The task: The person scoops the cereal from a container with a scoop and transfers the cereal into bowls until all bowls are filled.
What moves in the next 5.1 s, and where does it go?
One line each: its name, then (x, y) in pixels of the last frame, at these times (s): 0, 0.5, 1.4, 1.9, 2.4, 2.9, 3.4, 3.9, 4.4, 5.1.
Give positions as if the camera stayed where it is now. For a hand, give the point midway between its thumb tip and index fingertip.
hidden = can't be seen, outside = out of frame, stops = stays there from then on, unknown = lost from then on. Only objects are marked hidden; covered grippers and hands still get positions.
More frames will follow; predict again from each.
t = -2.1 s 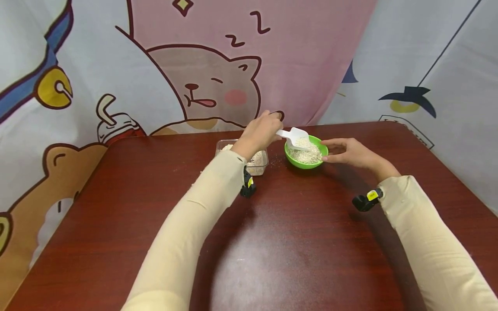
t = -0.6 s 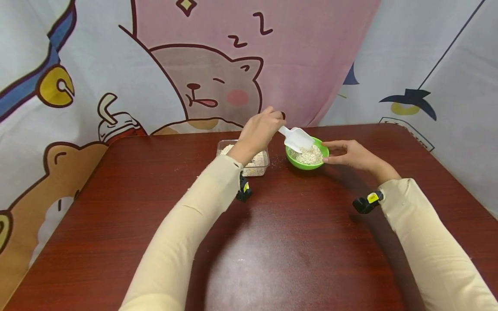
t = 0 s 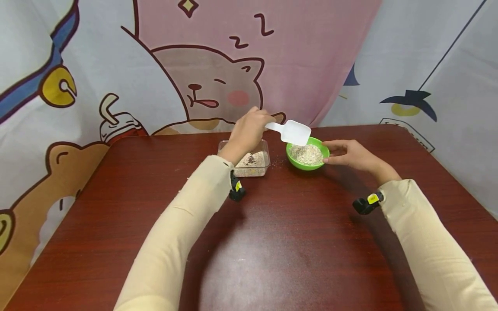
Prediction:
white plastic scoop: (293, 132) (274, 131) (237, 134) (221, 144) (220, 144) (222, 144) (226, 146) (229, 152) (235, 156) (243, 158)
left hand: (276, 124) (256, 130) (222, 136) (205, 142) (206, 135) (211, 130) (219, 131) (219, 142) (222, 150) (231, 156)
right hand: (330, 152) (331, 145) (290, 147) (272, 153) (268, 155) stops

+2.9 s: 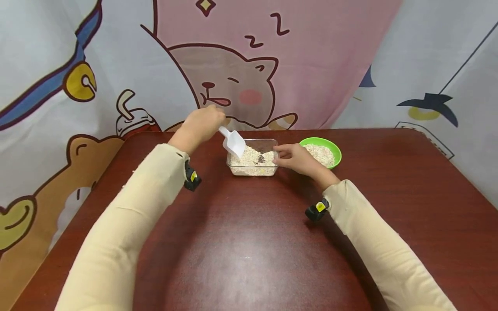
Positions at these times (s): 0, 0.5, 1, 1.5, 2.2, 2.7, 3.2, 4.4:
white plastic scoop: (234, 143) (237, 145) (241, 150) (246, 155) (254, 157) (254, 159) (254, 156) (265, 141)
left hand: (223, 128) (231, 129) (231, 141) (233, 148) (243, 155) (245, 160) (243, 156) (250, 143)
right hand: (279, 155) (280, 155) (280, 155) (279, 155) (279, 155) (280, 155) (280, 155) (308, 147)

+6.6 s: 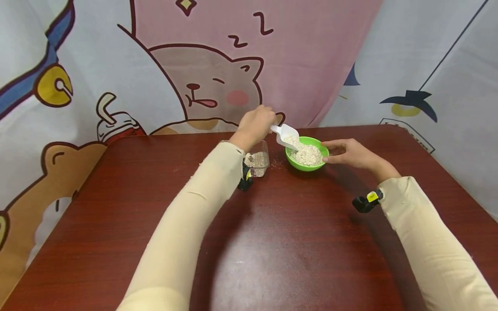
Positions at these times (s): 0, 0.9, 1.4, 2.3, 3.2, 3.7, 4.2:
white plastic scoop: (287, 136) (293, 135) (299, 133) (285, 129) (237, 143) (236, 155) (234, 158)
left hand: (276, 131) (287, 125) (293, 123) (269, 123) (221, 139) (222, 150) (220, 152)

